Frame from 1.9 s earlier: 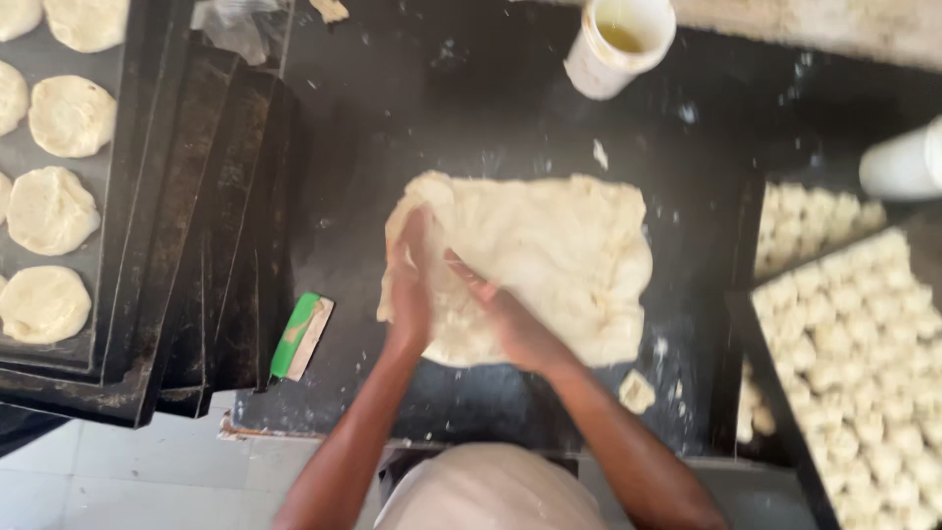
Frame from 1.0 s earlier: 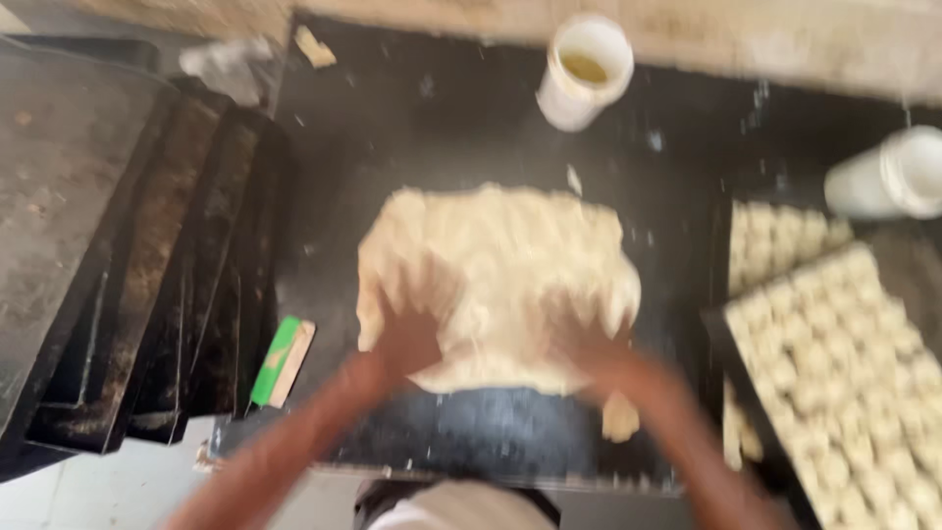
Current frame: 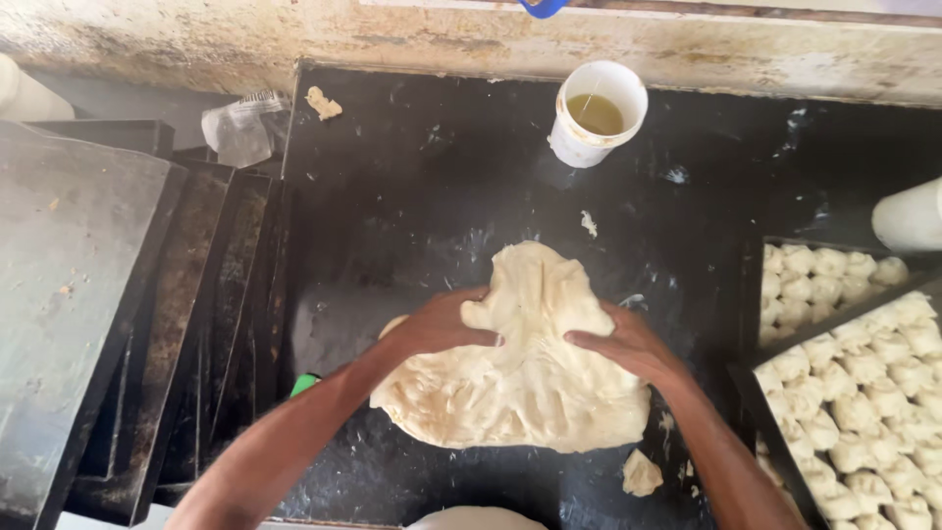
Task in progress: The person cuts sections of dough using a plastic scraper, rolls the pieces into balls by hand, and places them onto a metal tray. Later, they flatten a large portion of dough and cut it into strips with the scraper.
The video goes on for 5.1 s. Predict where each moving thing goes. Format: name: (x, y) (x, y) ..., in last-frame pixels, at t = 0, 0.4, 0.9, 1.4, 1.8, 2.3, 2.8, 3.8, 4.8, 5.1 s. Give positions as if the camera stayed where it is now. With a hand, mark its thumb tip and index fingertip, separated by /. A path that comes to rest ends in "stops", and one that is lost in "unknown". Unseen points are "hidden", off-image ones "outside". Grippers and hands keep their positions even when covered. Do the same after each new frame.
large dough slab: (523, 361) (559, 423) (509, 402) (511, 363) (503, 347) (505, 338) (495, 390) (530, 422) (501, 352) (507, 332)
left hand: (499, 352)/(487, 299) (402, 435)/(447, 354) (319, 488)/(350, 391) (502, 524)/(502, 419) (418, 288)/(408, 267) (396, 283)/(370, 235) (453, 303)/(438, 242) outside/(451, 453) (585, 396)/(581, 307) (588, 327)/(578, 261)
right hand: (571, 351)/(587, 320) (742, 411)/(736, 330) (705, 498)/(697, 441) (500, 477)/(510, 419) (564, 305)/(562, 290) (604, 303)/(635, 265) (532, 308)/(549, 264) (442, 471)/(457, 407) (591, 334)/(606, 287) (599, 271)/(595, 269)

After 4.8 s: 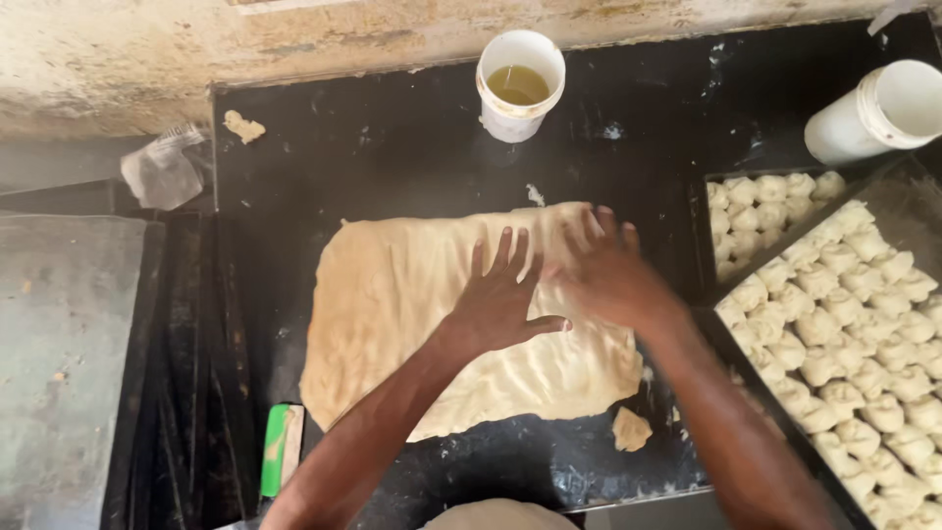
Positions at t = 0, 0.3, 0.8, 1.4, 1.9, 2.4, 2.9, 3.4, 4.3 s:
large dough slab: (471, 321) (474, 301) (493, 267) (473, 312) (456, 312) (453, 334) (446, 310) (446, 310) (436, 286)
left hand: (556, 340)/(535, 261) (545, 277)/(526, 220) (443, 201)/(399, 134) (455, 357)/(419, 291) (413, 416)/(400, 355) (414, 380)/(383, 322) (424, 374)/(410, 328) (413, 295)/(418, 249) (489, 275)/(449, 202)
right hand: (549, 284)/(554, 237) (544, 224)/(544, 224) (543, 217)/(560, 161) (513, 356)/(516, 303) (586, 343)/(585, 320) (507, 330)/(510, 274) (468, 64)/(507, 87) (455, 313)/(448, 282) (500, 241)/(512, 190)

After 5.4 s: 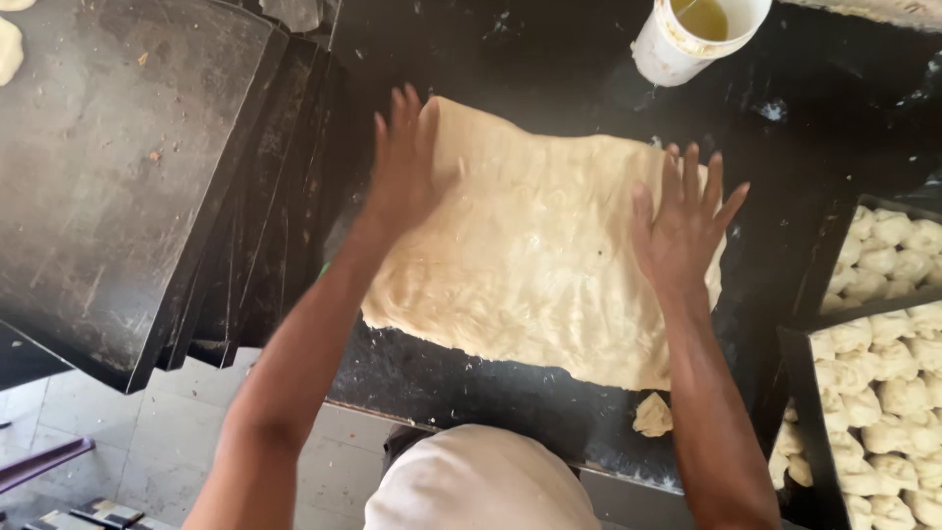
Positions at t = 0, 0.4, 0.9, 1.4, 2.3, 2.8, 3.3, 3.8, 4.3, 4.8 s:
large dough slab: (542, 247) (543, 221) (549, 250) stops
green plastic dough scraper: (327, 299) (327, 299) (327, 299) (310, 330) (435, 112) (437, 268) (455, 257) (472, 247) (454, 314) (520, 260)
left hand: (465, 164)/(437, 102) (448, 249)/(417, 182) (443, 382)/(419, 321) (309, 515)/(314, 490) (357, 325)/(351, 285) (356, 322)/(342, 276) (374, 319)/(346, 267) (368, 322)/(348, 272) (379, 311)/(358, 261) (378, 301)/(360, 253)
right hand: (618, 196)/(653, 152) (623, 303)/(654, 251) (538, 370)/(567, 369) (330, 349)/(307, 301) (428, 135)/(436, 87) (415, 255)/(434, 215) (471, 109)/(484, 83) (451, 235)/(464, 210) (455, 261)/(472, 223) (502, 169)/(519, 139)

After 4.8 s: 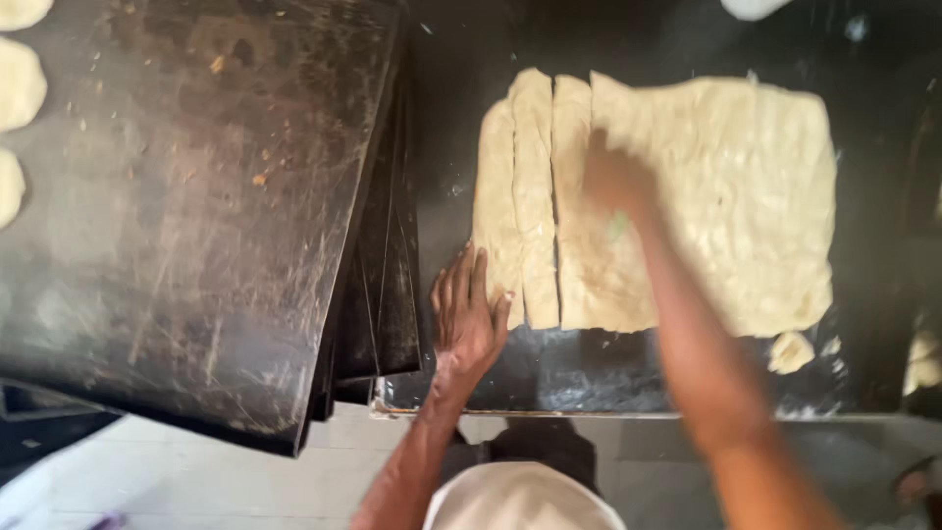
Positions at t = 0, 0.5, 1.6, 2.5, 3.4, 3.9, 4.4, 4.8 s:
green plastic dough scraper: (612, 209) (610, 280) (631, 260) hidden (671, 293) (757, 246) (747, 75) (743, 135)
left hand: (507, 277)/(479, 231) (508, 297)/(480, 253) (508, 290)/(486, 245) (514, 272)/(489, 234) (516, 280)/(497, 242) (527, 264)/(507, 231) (535, 267)/(516, 230) (517, 279)/(500, 241)
right hand: (585, 118)/(600, 81) (588, 249)/(597, 213) (627, 220)/(646, 182) (666, 108)/(691, 60) (691, 266)/(706, 246) (722, 240)/(744, 198) (736, 68)/(760, 24) (704, 218)/(720, 175)

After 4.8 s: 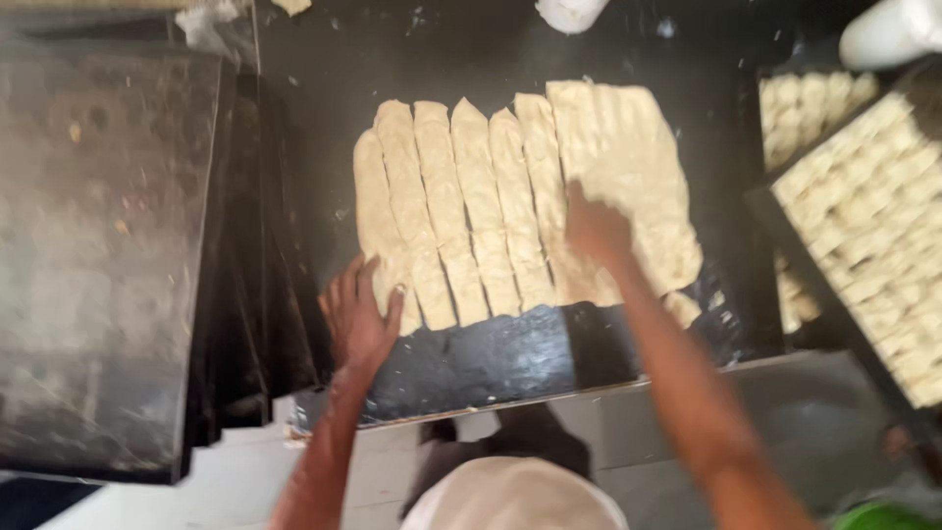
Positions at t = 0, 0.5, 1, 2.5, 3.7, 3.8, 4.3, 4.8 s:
green plastic dough scraper: (578, 124) (589, 188) hidden (654, 213) (675, 181) (677, 178) (671, 251) (661, 180)
left hand: (399, 283)/(375, 251) (402, 272)/(380, 241) (406, 265)/(383, 233) (397, 257)/(372, 228) (391, 255)/(369, 227) (392, 254)/(368, 225) (398, 248)/(375, 219) (394, 243)/(370, 214)
right hand: (569, 200)/(574, 160) (591, 192)/(595, 166) (612, 105)/(619, 67) (629, 147)/(633, 126) (676, 126)/(689, 105) (665, 145)/(674, 127) (664, 197)/(678, 172) (713, 138)/(719, 106)

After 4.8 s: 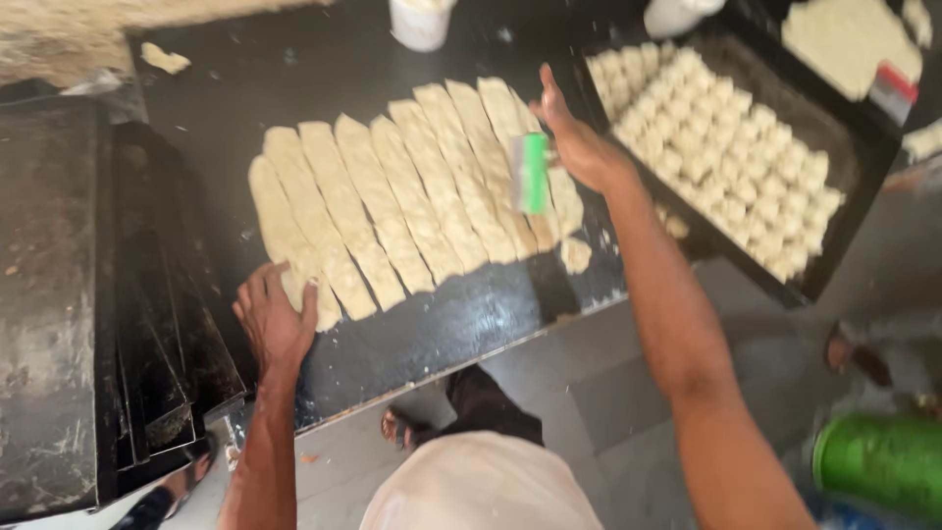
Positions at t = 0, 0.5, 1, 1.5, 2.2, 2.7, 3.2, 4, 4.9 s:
green plastic dough scraper: (530, 172) (463, 200) stops
small dough piece: (574, 255) (532, 305) (529, 250) (517, 255) (509, 328) (559, 280) (710, 130) hidden hidden
long dough strip: (520, 155) (520, 155) (520, 155) (520, 155) (520, 155) (520, 155) (520, 155) (520, 155) (569, 244)
left hand: (313, 288)/(285, 268) (516, 334)/(504, 279) (523, 281)/(526, 270) (514, 274)/(518, 262) (506, 333)/(521, 324) (544, 300)/(550, 280) (662, 160)/(666, 127) (404, 315)/(406, 305) (548, 271)/(524, 203)
right hand: (558, 128)/(560, 104) (541, 321)/(534, 308) (571, 253)/(568, 234) (585, 298)/(574, 282) (517, 354)/(513, 324) (565, 299)/(563, 278) (701, 161)/(701, 146) unknown

